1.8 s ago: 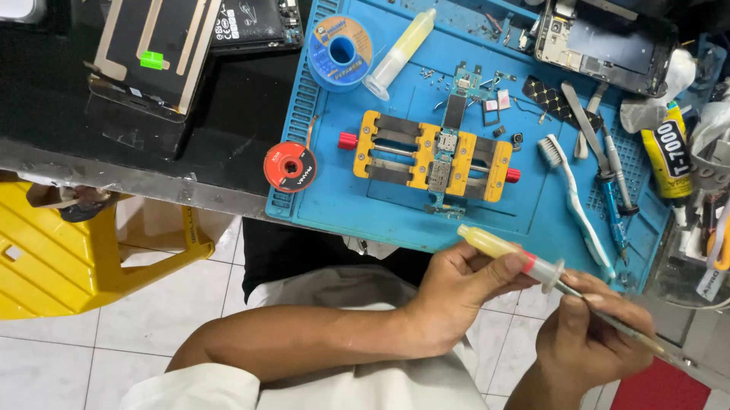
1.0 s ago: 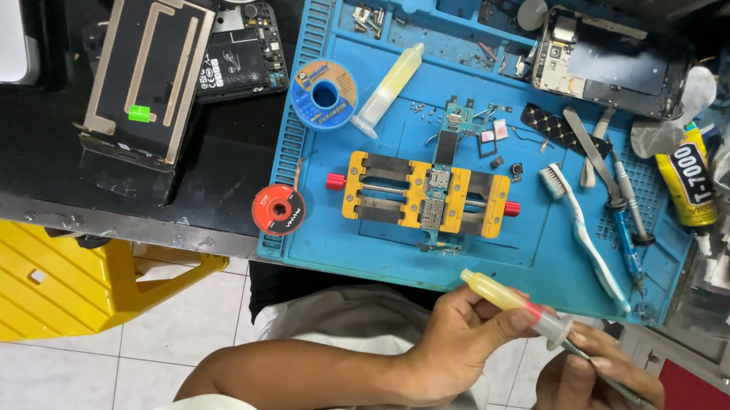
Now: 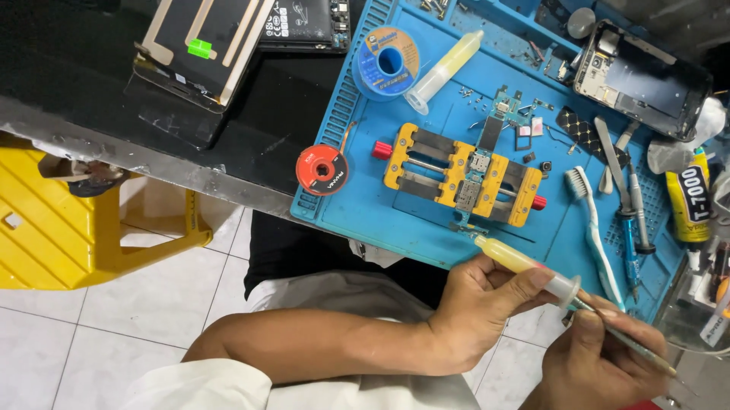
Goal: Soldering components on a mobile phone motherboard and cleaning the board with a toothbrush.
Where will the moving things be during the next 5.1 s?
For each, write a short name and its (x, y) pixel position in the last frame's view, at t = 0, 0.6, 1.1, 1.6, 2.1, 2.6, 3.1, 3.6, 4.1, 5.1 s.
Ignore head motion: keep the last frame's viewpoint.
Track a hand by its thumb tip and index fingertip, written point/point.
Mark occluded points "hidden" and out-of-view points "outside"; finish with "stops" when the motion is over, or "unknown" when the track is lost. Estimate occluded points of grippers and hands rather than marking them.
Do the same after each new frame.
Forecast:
yellow flux syringe with red stopper: (526, 266) (535, 274) (532, 273) (527, 269) (532, 267) (539, 277) (531, 278) (529, 279) (523, 280) (524, 276)
slim metal hand tool: (627, 341) (640, 341) (630, 344) (632, 340) (634, 345) (642, 363) (644, 366) (654, 364) (653, 364) (707, 251)
left hand: (543, 273)/(545, 267) (545, 281)/(549, 271) (545, 285)/(548, 270) (538, 278)/(546, 267) (541, 272)/(551, 267) (546, 283)/(556, 277) (541, 287)/(551, 273) (534, 281)/(546, 276) (525, 280)/(538, 277) (511, 285)/(537, 253)
right hand: (591, 304)/(606, 322) (616, 321)/(627, 326) (593, 317)/(615, 328) (592, 306)/(611, 322) (598, 305)/(615, 327) (604, 326)/(620, 339) (613, 335)/(633, 344) (651, 364)/(670, 358) (649, 360)/(673, 356) (681, 286)/(709, 265)

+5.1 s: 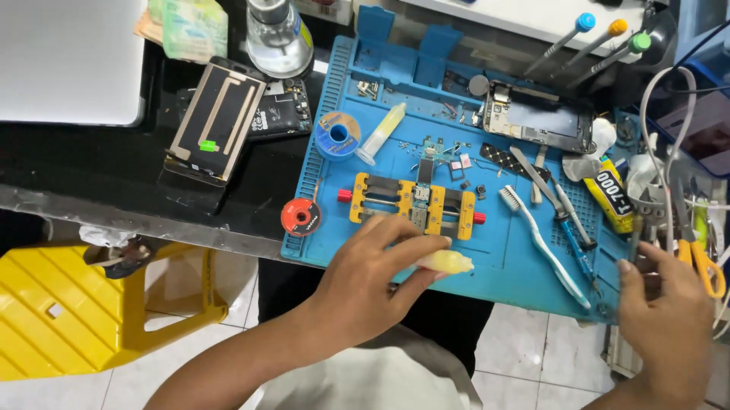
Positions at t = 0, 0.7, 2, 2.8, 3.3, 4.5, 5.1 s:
yellow flux syringe with red stopper: (445, 263) (438, 230) outside hidden hidden hidden hidden
slim metal hand tool: (635, 237) (609, 243) (606, 256) stops
blue solder wire spool: (338, 134) (338, 134) (338, 134) (338, 134) (338, 134) (315, 182) (387, 274)
blue-handled precision knife: (577, 251) (577, 251) (577, 251) (577, 251) (577, 251) (563, 233) (642, 272)
left hand: (440, 273)/(448, 244) (445, 252)/(444, 237) (616, 349)/(655, 273) (337, 237)/(322, 194) (307, 215)/(291, 186) (324, 205)/(320, 152) (394, 296)/(389, 237)
right hand: (624, 271)/(643, 248) (607, 268)/(620, 248) (727, 338)/outside outside (581, 261)/(599, 236) (563, 251)/(577, 234) (633, 266)/(649, 249)

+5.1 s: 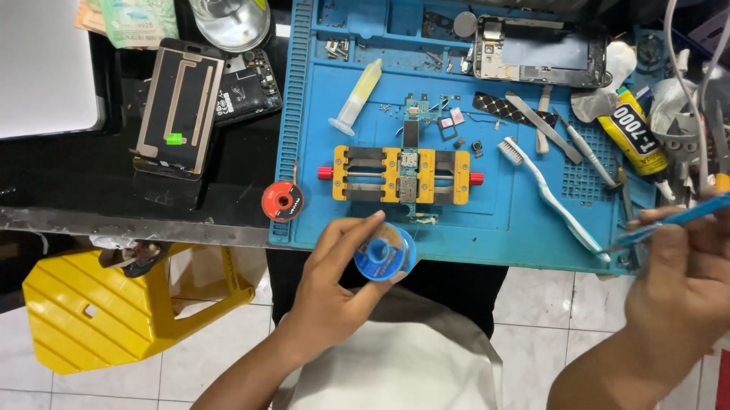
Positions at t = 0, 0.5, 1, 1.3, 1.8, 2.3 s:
slim metal hand tool: (627, 207) (627, 207) (627, 207) (627, 207) (632, 212) (667, 211)
blue-handled precision knife: (675, 220) (588, 183) (598, 198) stops
left hand: (394, 275)/(381, 215) (390, 277)/(382, 233) stops
right hand: (664, 215)/(683, 194) (605, 199)/(615, 179) (693, 167)/(691, 151) (644, 175)/(646, 159) (636, 212)/(643, 196) (661, 219)/(674, 199)

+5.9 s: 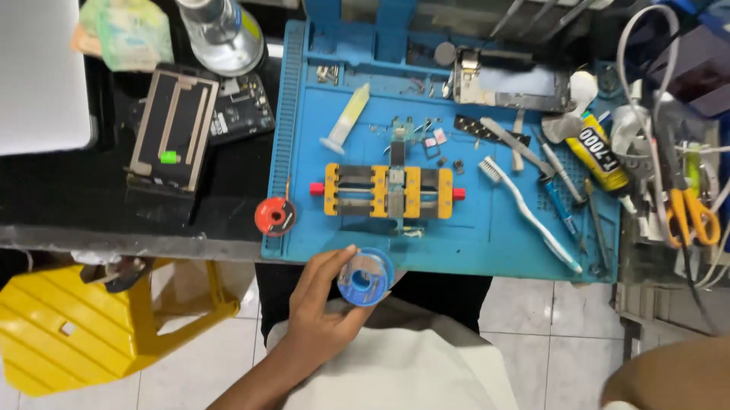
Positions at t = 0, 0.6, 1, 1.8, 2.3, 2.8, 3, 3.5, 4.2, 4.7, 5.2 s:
blue solder wire spool: (365, 277) (393, 284) (393, 277) (395, 273) (396, 272) (396, 272) (396, 271) (393, 276) (393, 278) (396, 272) (396, 271)
dark gray soldering iron: hidden (526, 295) (523, 296) (518, 300) (510, 305) stops
left hand: (376, 292)/(352, 250) (410, 300)/(381, 261) (413, 295)/(380, 253) (415, 291)/(382, 251) (415, 289)/(381, 250) (416, 287)/(381, 248) (416, 288)/(380, 249) (413, 293)/(378, 252) (412, 294)/(379, 254) (416, 288)/(382, 249) (416, 288)/(382, 249)

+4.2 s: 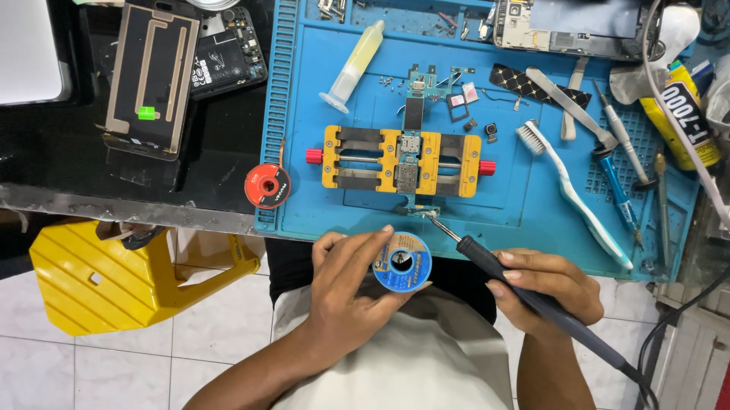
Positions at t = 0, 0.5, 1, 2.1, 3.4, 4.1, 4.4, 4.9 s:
blue solder wire spool: (401, 262) (405, 255) (405, 254) (406, 252) (407, 250) stops
left hand: (423, 280)/(386, 233) (428, 275)/(389, 228) (428, 274)/(390, 228) (428, 272)/(390, 225) stops

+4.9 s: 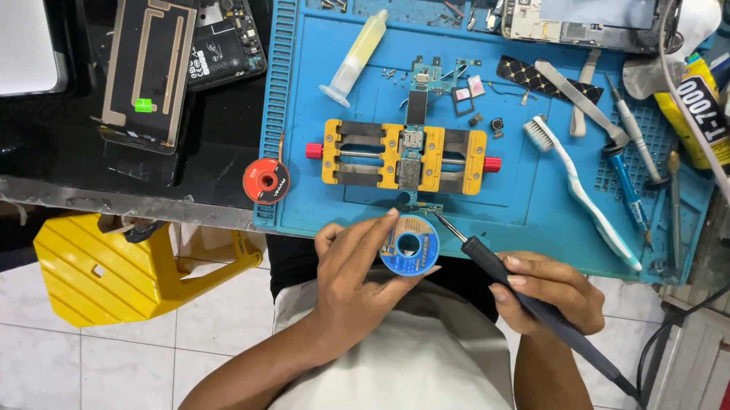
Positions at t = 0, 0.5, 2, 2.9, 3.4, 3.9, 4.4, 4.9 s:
blue solder wire spool: (409, 245) (409, 244) (391, 262) (408, 244) stops
dark gray soldering iron: (536, 305) (534, 306) (527, 312) (525, 315) stops
left hand: (432, 266)/(393, 218) (433, 266)/(391, 217) (415, 291)/(373, 228) (432, 270)/(392, 215) stops
right hand: (499, 285)/(517, 279) (497, 286)/(515, 279) (495, 300)/(517, 295) (492, 297)/(513, 291) (487, 293)/(506, 288) (484, 292)/(506, 286) stops

